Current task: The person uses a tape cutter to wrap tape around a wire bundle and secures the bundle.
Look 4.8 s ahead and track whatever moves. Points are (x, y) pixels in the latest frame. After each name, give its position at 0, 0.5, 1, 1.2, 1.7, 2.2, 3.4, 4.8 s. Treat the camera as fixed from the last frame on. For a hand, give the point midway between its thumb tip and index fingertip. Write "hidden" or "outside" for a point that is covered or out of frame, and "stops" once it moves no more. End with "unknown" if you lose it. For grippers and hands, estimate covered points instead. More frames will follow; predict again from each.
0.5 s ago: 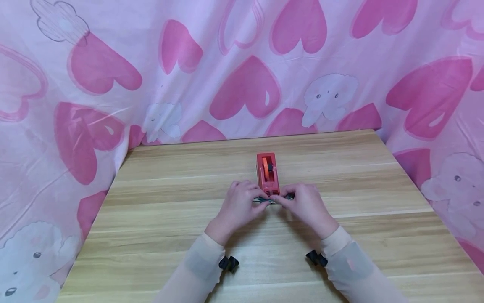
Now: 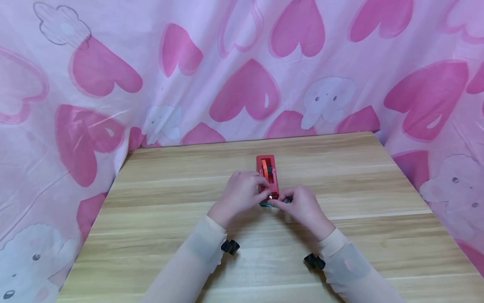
small wire bundle: (275, 203) (275, 205) (272, 203) (272, 202) (272, 205) (272, 198) (266, 194) (266, 195)
left hand: (272, 192) (272, 193) (273, 192) (272, 193) (273, 193) (271, 197) (260, 196) (259, 197)
right hand: (275, 206) (275, 208) (276, 206) (275, 206) (275, 206) (276, 203) (266, 197) (267, 198)

